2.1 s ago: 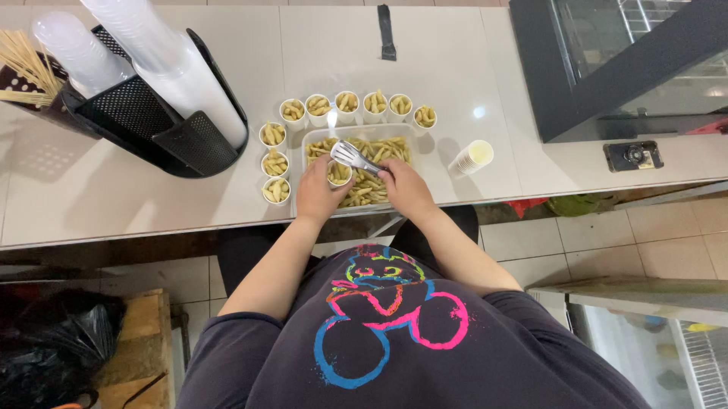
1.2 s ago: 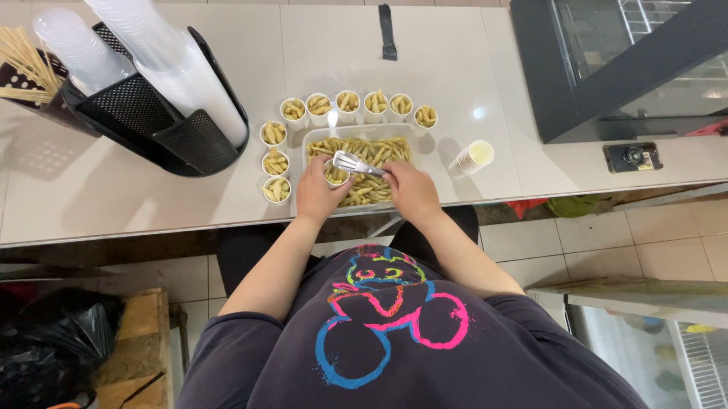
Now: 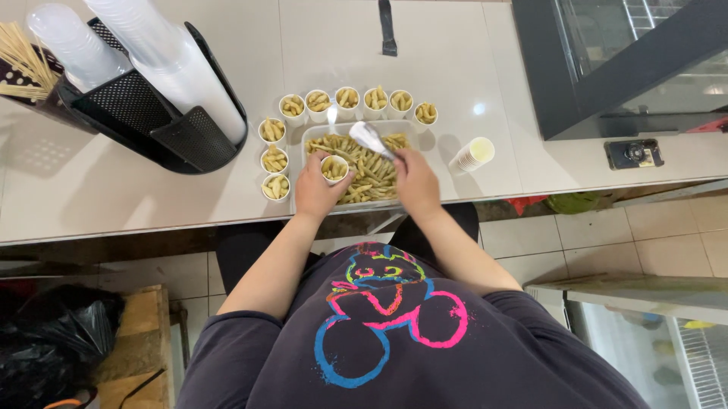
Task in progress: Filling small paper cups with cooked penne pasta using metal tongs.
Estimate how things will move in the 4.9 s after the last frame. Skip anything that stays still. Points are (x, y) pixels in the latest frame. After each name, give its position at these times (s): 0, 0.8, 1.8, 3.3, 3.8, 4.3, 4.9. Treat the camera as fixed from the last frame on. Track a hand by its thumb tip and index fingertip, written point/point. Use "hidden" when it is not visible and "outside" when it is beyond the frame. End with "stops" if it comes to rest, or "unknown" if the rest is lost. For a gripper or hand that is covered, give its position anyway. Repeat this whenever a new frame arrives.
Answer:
metal tongs: (377, 144) (411, 161) (395, 153) (390, 182) (404, 157) (392, 147) (371, 165)
right hand: (398, 161)/(399, 152) (435, 167)/(432, 169) (408, 163)/(412, 165) (405, 185)/(397, 187) (425, 163)/(423, 166) (416, 156)/(413, 152) (395, 172)/(391, 162)

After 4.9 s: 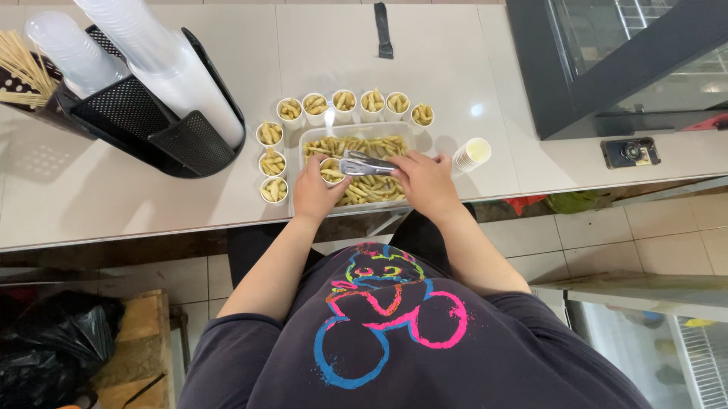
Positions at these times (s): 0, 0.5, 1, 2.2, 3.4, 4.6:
metal tongs: (370, 166) (367, 167) (360, 165) (351, 166) (394, 192) (369, 166)
right hand: (394, 172)/(390, 163) (392, 173)/(390, 167) (391, 170)/(379, 162) (376, 177)/(374, 170) (413, 185)/(412, 186) (385, 169)/(382, 172)

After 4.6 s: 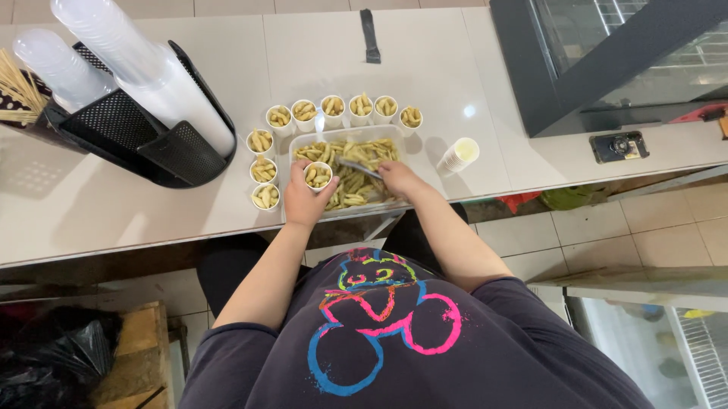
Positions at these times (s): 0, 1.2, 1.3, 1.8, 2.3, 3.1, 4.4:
metal tongs: (362, 168) (359, 157) (347, 175) (374, 168) (385, 160) (381, 152) (346, 165)
right hand: (378, 171)/(375, 174) (384, 171)/(377, 160) (371, 187)/(361, 179) (399, 184)/(395, 178) (405, 174)/(403, 170) (395, 162)/(399, 167) (372, 177)/(369, 163)

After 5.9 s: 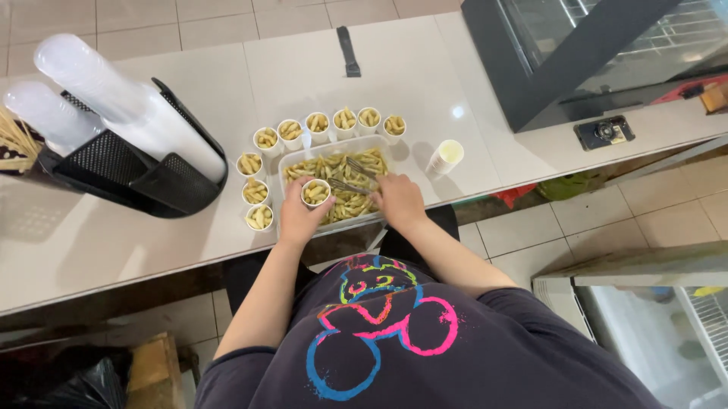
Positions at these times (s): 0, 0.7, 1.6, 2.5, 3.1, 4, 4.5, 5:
paper cup of pasta: (316, 193) (362, 186) (409, 144) (408, 147) stops
stack of white paper cups: (446, 157) (446, 157) (446, 157) (446, 157) (446, 157) (444, 163) (388, 198) (369, 213)
left hand: (332, 199)/(311, 180) (376, 198)/(360, 169) (404, 186)/(393, 148) (404, 188)/(398, 155) (410, 188)/(405, 154) (422, 191)/(427, 173) (373, 203)/(376, 195) (349, 218)/(353, 212)
right hand: (371, 196)/(377, 179) (358, 202)/(362, 163) (396, 151)/(413, 130) (396, 155)/(421, 132) (414, 187)/(422, 166) (438, 168)/(463, 146) (379, 229)/(395, 167) (362, 242)/(376, 184)

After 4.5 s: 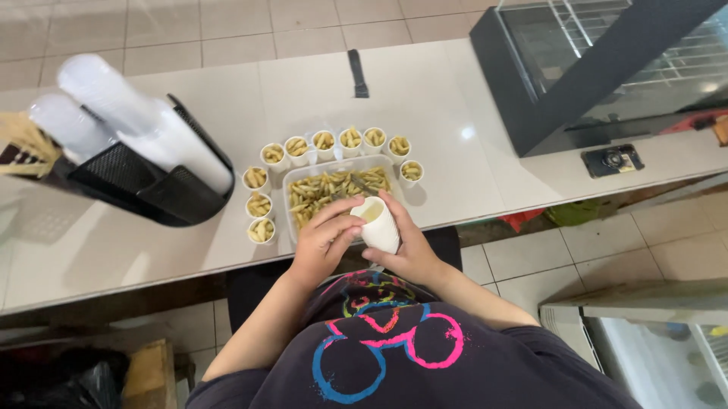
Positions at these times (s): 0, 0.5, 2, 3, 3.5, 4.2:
stack of white paper cups: (377, 224) (356, 239) (353, 249) (428, 202) (446, 186) (449, 181)
empty white paper cup: hidden hidden (330, 234) (377, 210) (414, 193) (413, 198)
left hand: (358, 230)/(361, 223) (333, 245)/(336, 240) (319, 250)/(319, 241) (390, 228)/(375, 194) (422, 211)/(414, 178) (419, 216)/(412, 183)
right hand: (365, 255)/(382, 194) (347, 267)/(362, 211) (345, 277)/(349, 229) (411, 215)/(439, 183) (431, 193)/(459, 169) (435, 188)/(473, 167)

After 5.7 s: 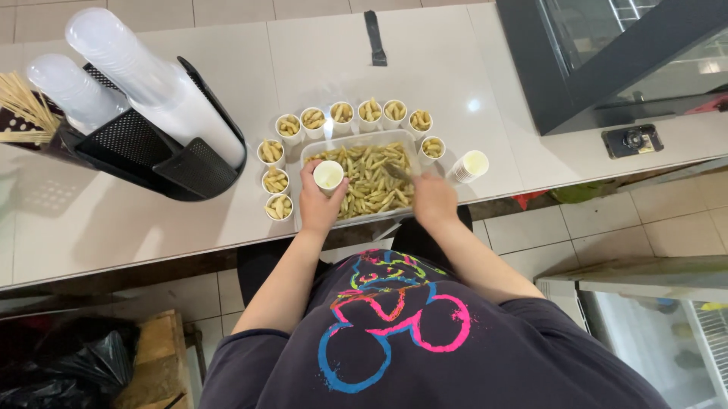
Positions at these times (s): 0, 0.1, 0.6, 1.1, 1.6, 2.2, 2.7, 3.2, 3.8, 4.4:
metal tongs: (399, 173) (391, 176) (401, 168) (373, 189) (370, 176) (403, 153) (401, 157) (407, 176) (408, 170) (397, 189)
right hand: (423, 189)/(416, 183) (411, 195)/(402, 182) (428, 173)/(424, 173) (383, 197)/(377, 195) (388, 181)/(383, 177) (422, 169)/(421, 167) (423, 177)/(421, 174) (423, 187)/(422, 188) (430, 171)/(428, 172) (415, 188)/(412, 191)

